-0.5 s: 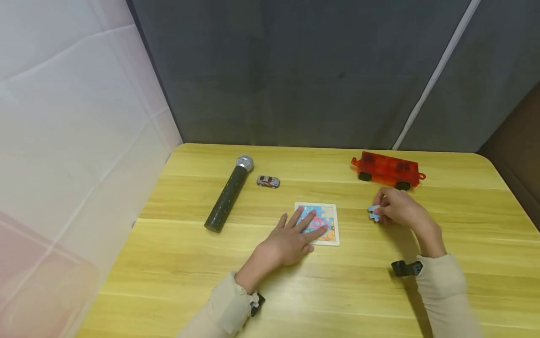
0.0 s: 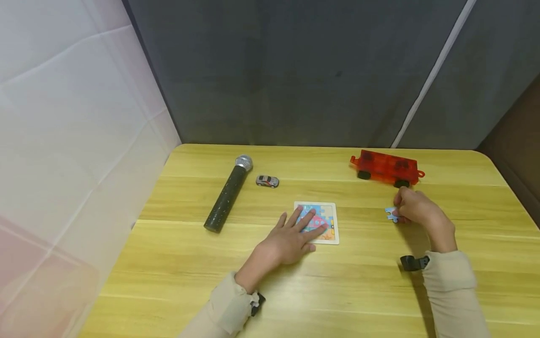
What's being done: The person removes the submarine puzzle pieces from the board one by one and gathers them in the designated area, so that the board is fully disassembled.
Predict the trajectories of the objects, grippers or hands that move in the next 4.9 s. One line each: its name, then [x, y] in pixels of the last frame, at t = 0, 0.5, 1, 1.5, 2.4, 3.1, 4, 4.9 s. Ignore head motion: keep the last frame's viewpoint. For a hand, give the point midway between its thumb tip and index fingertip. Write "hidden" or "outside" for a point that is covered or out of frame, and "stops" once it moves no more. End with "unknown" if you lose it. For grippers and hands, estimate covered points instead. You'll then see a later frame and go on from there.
light blue edge puzzle piece: [316, 208] [316, 208] [316, 208] [315, 209] [378, 215] hidden [372, 214] [372, 214]
blue and lilac corner puzzle piece: [305, 208] hidden hidden hidden hidden hidden [303, 211] [330, 211]

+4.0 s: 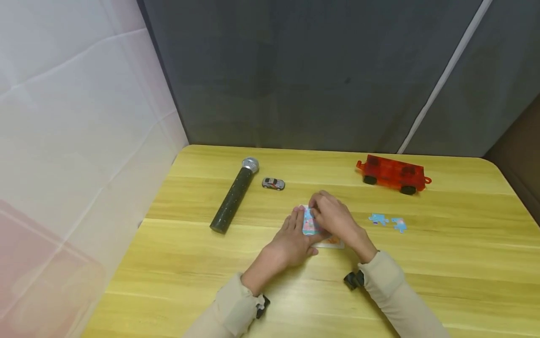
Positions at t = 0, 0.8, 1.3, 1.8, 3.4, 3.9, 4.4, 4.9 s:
blue and lilac corner puzzle piece: [308, 214] [336, 215] [360, 214] stops
pink and blue edge puzzle piece: [334, 226] [334, 226] [334, 226] [334, 226] [358, 229] [404, 240] stops
right hand: [300, 209] [323, 207] [346, 208] [338, 207] [348, 222] [396, 234] [359, 226] [307, 220]

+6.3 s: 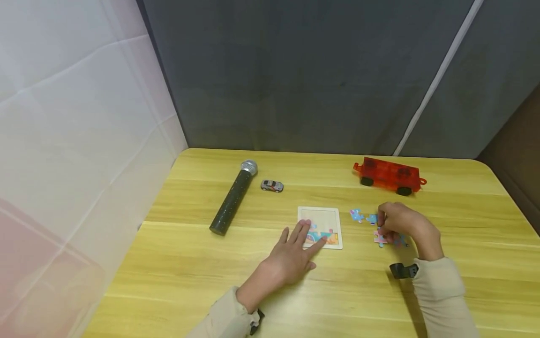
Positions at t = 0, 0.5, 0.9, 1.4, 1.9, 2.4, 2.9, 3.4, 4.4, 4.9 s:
pink and lilac edge puzzle piece: [312, 226] [312, 226] [312, 226] [307, 228] [308, 229] [360, 230] stops
orange corner puzzle piece: [333, 239] [333, 239] [333, 239] [333, 239] [333, 239] [333, 239] [333, 239] [333, 240] [383, 253] [410, 260]

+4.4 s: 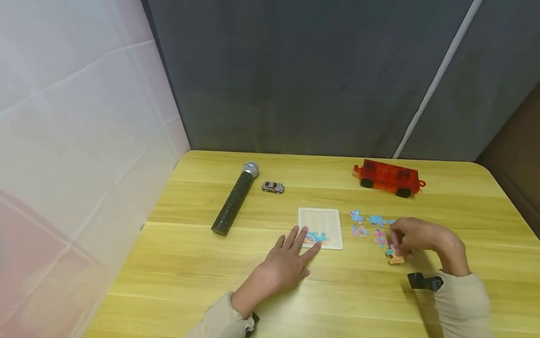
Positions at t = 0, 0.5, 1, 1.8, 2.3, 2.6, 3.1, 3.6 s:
orange corner puzzle piece: [383, 253] [410, 260] stops
blue and orange edge puzzle piece: [321, 238] [321, 238] [321, 238] [344, 235] [383, 257] [384, 257] stops

